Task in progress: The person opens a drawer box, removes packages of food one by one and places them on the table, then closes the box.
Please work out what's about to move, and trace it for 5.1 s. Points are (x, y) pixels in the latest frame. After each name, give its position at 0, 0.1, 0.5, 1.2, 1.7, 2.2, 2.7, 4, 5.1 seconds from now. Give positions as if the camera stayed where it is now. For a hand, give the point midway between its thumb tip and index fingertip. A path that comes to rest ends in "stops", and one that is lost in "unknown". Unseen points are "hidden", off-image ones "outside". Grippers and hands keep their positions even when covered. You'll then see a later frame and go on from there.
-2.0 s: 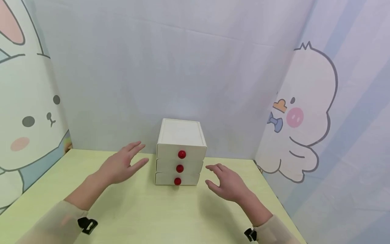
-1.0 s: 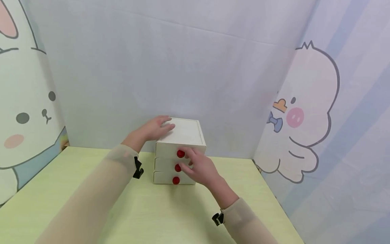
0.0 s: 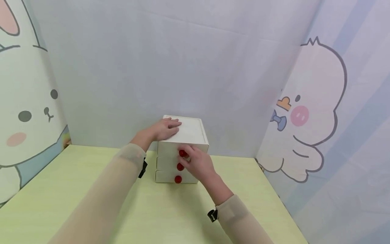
white top drawer with red knob: (182, 150) (182, 150) (182, 150) (182, 150) (182, 150) (183, 151) (182, 153) (183, 155) (183, 158)
right hand: (178, 156) (178, 156) (178, 155) (179, 155) (179, 156) (179, 158) (179, 161) (178, 166) (178, 171)

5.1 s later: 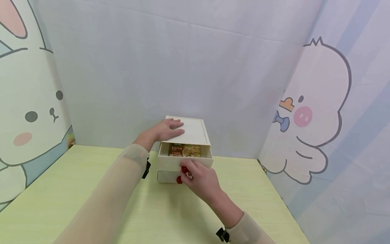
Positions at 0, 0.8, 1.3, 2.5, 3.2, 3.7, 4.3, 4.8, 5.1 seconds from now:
white top drawer with red knob: (185, 159) (185, 161) (185, 162) (186, 165) (186, 167) (185, 168) (186, 170) (186, 172) (186, 174)
right hand: (180, 171) (181, 174) (181, 176) (181, 180) (181, 183) (182, 186) (183, 189) (183, 193) (183, 194)

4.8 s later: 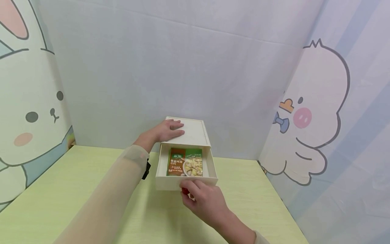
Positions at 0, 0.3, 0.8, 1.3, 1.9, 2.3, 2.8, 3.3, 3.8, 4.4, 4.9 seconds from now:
right hand: (183, 193) (183, 194) (182, 197) (182, 200) (182, 202) (181, 202) (189, 168) (182, 166) (180, 168) (182, 168) (185, 166)

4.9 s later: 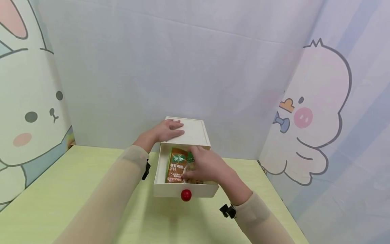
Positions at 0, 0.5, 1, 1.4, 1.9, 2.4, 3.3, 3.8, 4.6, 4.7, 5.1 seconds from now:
green and brown soup packet: (184, 167) (186, 164) (193, 154) (206, 144) (220, 136) (231, 135) (227, 153) (224, 160) (222, 167) stops
right hand: (185, 166) (191, 158) (202, 144) (217, 133) (233, 124) (244, 126) (237, 148) (229, 160) (230, 165) (232, 164) (230, 158)

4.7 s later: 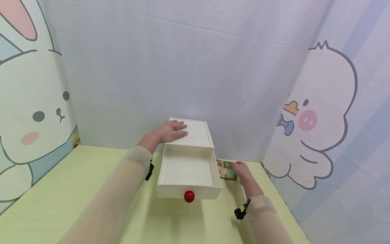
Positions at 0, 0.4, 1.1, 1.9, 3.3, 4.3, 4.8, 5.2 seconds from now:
right hand: (235, 165) (233, 159) (227, 145) (220, 152) (187, 204) (182, 204) (182, 201) (181, 198)

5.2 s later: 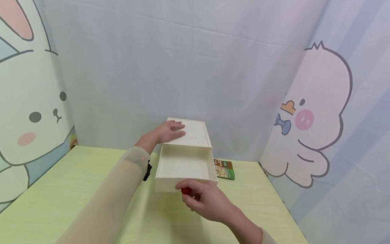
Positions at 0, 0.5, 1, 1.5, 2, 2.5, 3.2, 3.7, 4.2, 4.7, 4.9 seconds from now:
white top drawer with red knob: (186, 171) (186, 169) (186, 166) (186, 164) (185, 162) (185, 161) (186, 159) (186, 157) (186, 155) stops
right hand: (179, 197) (178, 193) (179, 188) (178, 184) (178, 180) (179, 178) (179, 173) (179, 169) (179, 165) (179, 162) (179, 161)

